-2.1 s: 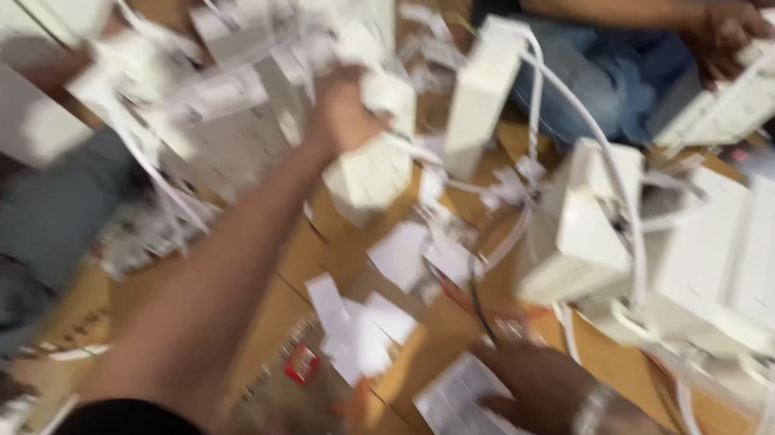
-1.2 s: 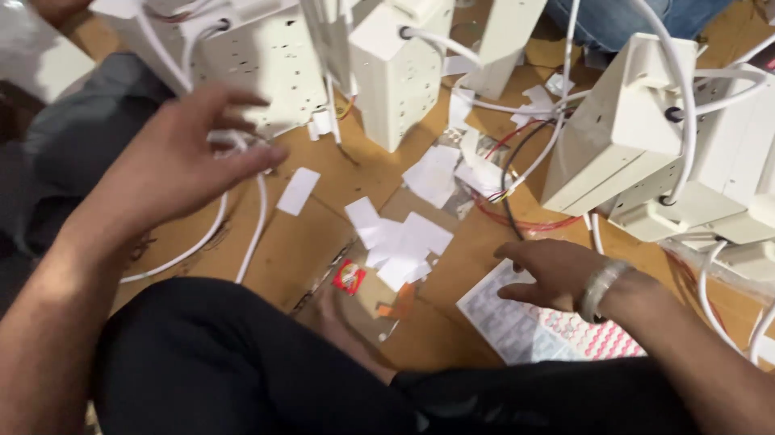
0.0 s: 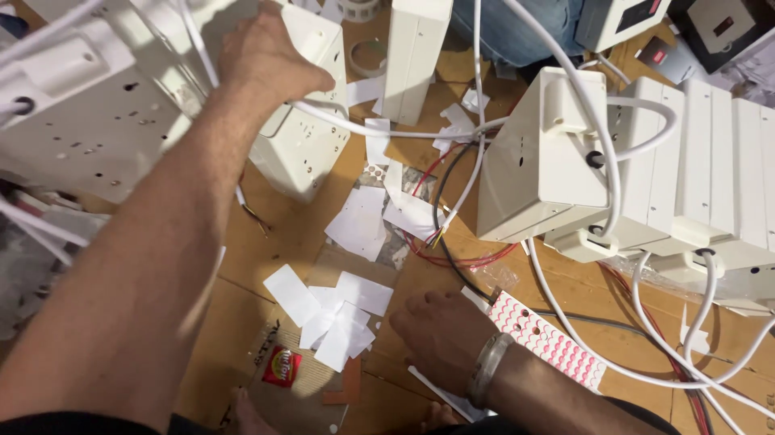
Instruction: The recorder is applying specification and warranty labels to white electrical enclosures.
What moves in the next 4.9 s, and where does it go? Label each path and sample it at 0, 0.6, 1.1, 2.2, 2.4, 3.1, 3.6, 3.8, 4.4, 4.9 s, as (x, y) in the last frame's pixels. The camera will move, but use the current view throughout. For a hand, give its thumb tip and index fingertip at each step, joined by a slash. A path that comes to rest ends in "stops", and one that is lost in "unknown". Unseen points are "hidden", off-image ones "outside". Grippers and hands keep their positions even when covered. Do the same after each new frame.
white metal enclosure with cable: (297, 115) (296, 113) (288, 87) (288, 87) (288, 87) (327, 114) (330, 242) (345, 233) (334, 312) (333, 284)
sheet of silver specification labels: (451, 389) (467, 352) stops
left hand: (326, 83)/(279, 30) (324, 84)/outside (455, 97)/(430, 43) (618, 196)/(581, 97) (582, 205)/(573, 90) (340, 134)/(294, 60) (337, 316)/(341, 265) (325, 326)/(302, 252) (219, 226)/(281, 240) (184, 253)/(252, 241)
right hand: (410, 355)/(404, 330) (434, 312)/(435, 258) (653, 200)/(689, 160) (636, 193)/(643, 179) (637, 196)/(648, 171) (427, 253)/(431, 227) (355, 224)/(349, 224) (360, 238)/(367, 234) (312, 395)/(342, 350) (418, 271)/(412, 248)

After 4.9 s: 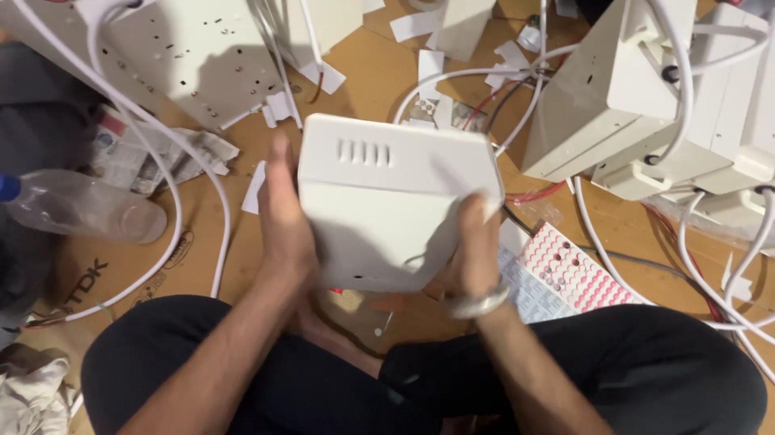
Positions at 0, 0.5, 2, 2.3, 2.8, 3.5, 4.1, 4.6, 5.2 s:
white metal enclosure with cable: (394, 203) (374, 247) (362, 195) (361, 198) (391, 237) (392, 248) (417, 219) (402, 204) (383, 211)
orange U-shaped template: hidden hidden (394, 276) (391, 257) (382, 188) (364, 178) (395, 152) (382, 146) (363, 153)
left hand: (272, 144)/(324, 150) (382, 356)/(336, 251) (363, 186)/(318, 131) (363, 182)/(301, 134) (402, 218)/(347, 154) (367, 188)/(357, 169) (378, 164)/(381, 135) (381, 150)/(382, 123) (355, 153)/(360, 127)
right hand: (479, 195)/(470, 179) (417, 99)/(357, 140) (377, 297)/(400, 255) (456, 282)/(458, 253) (429, 194)/(411, 179) (403, 205)/(403, 179) (408, 148)/(406, 140) (399, 135)/(409, 136) (510, 252)/(507, 243)

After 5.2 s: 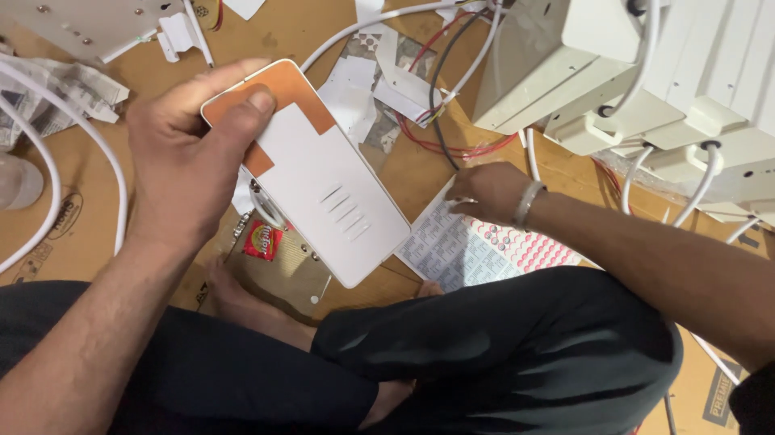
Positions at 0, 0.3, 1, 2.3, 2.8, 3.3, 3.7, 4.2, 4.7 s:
sheet of silver specification labels: (454, 245) (454, 245) (454, 245) (434, 199) (440, 203) (433, 200) (434, 199) (436, 203) (436, 208)
right hand: (457, 212)/(454, 203) (449, 215)/(446, 200) (449, 213)/(447, 202) (473, 136)/(473, 131) (471, 173)/(480, 150) (471, 169)/(465, 153) (473, 166)/(469, 154) (473, 162)/(471, 158) (459, 179)/(456, 171)

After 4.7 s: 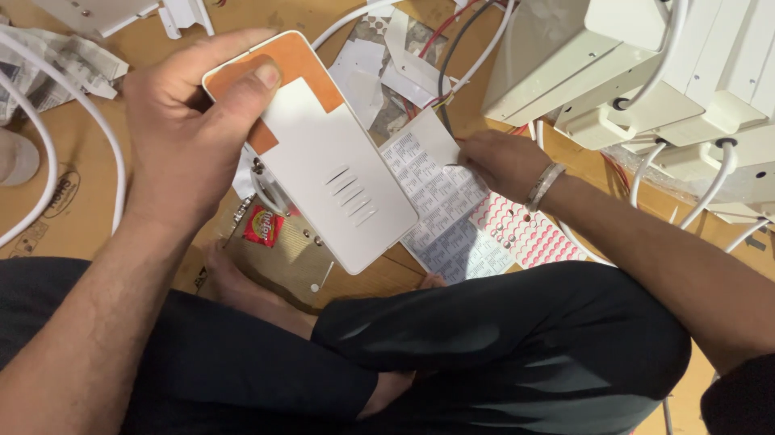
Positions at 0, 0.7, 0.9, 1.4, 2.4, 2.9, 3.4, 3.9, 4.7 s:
white metal enclosure with cable: (312, 155) (312, 151) (312, 152) (320, 175) (351, 227) (351, 232) stops
orange U-shaped template: (266, 77) (271, 76) (265, 79) (251, 100) (295, 167) (302, 174) (306, 178) stops
sheet of silver specification labels: (442, 199) (445, 207) (444, 205) (412, 162) stops
silver specification label: (457, 169) (463, 176) (464, 172) (465, 131) (393, 178) (361, 202) (354, 206) stops
left hand: (263, 70)/(271, 38) (268, 73)/(275, 40) (265, 71)/(273, 41) (280, 100)/(284, 63) (318, 157)/(314, 123) (324, 163)/(322, 130) (329, 167)/(327, 130) (328, 171)/(329, 133) (333, 171)/(331, 137)
right hand: (466, 170)/(463, 163) (471, 171)/(468, 168) (470, 165)/(473, 163) (479, 144)/(467, 103) (414, 187)/(408, 168) (387, 205)/(408, 152) (377, 204)/(413, 149) (377, 203)/(416, 147) (357, 201)/(399, 145)

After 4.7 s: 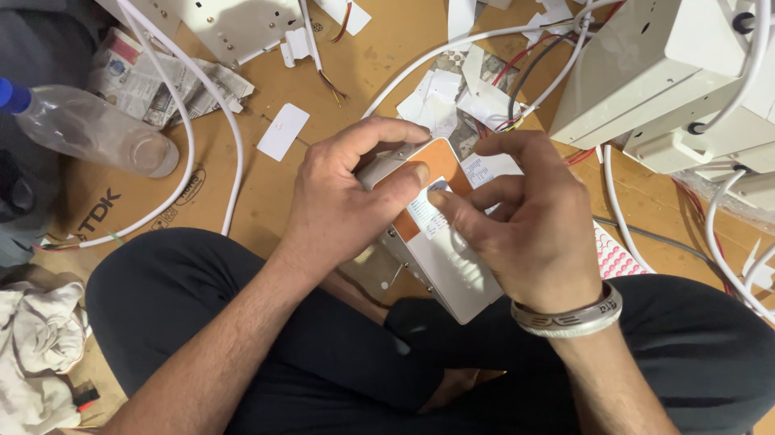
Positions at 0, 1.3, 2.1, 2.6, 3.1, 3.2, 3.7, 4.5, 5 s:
white metal enclosure with cable: (432, 232) (404, 208) (391, 204) (422, 188) (440, 151) (443, 154) (440, 215) (420, 182) (424, 188)
orange U-shaped template: (420, 172) (382, 73) (365, 73) (308, 95) (282, 143) (278, 151) (257, 190) stops
silver specification label: (432, 210) (419, 185) (399, 182) (437, 151) (491, 100) (498, 100) (451, 85) hidden hidden
left hand: (421, 171)/(423, 140) (363, 84)/(384, 88) (349, 81)/(375, 82) (301, 112)/(302, 132) (352, 182)/(343, 121) (378, 189)/(368, 106) (398, 108)/(417, 127) (363, 125)/(397, 144) (369, 141)/(398, 160)
right hand: (439, 201)/(484, 152) (385, 261)/(383, 172) (363, 247)/(383, 154) (428, 248)/(482, 167) (461, 223)/(522, 171) (468, 217)/(522, 171) (583, 197)/(553, 140) (530, 185)/(480, 160) (534, 180)/(489, 150)

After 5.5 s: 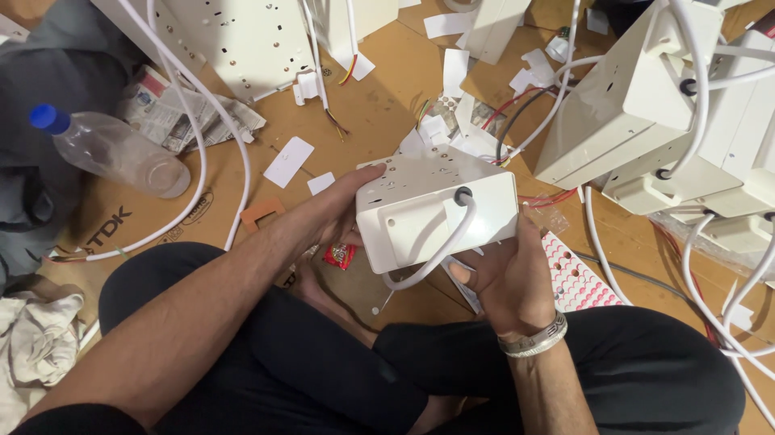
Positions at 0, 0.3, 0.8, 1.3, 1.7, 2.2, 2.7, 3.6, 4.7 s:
white metal enclosure with cable: (436, 208) (437, 211) (447, 213) (440, 223) (396, 262) (372, 297) (380, 302) stops
sheet of round red and white stickers: (578, 277) (578, 277) (578, 277) (578, 277) (578, 277) (578, 277) (580, 281) (401, 114) (400, 136)
left hand: (380, 167)/(401, 186) (382, 167)/(401, 190) (384, 165)/(399, 197) (384, 179)/(398, 201) (373, 211)/(367, 223) (351, 245)/(326, 258) (396, 183)/(379, 178) (400, 121)/(402, 111) (408, 141)/(405, 123)
right hand: (523, 211)/(479, 191) (522, 217)/(474, 197) (531, 232)/(475, 210) (510, 257)/(471, 232) (474, 339)/(430, 324) (583, 282)/(579, 254) (568, 263)/(574, 247) (444, 137)/(441, 131) (427, 160)/(425, 140)

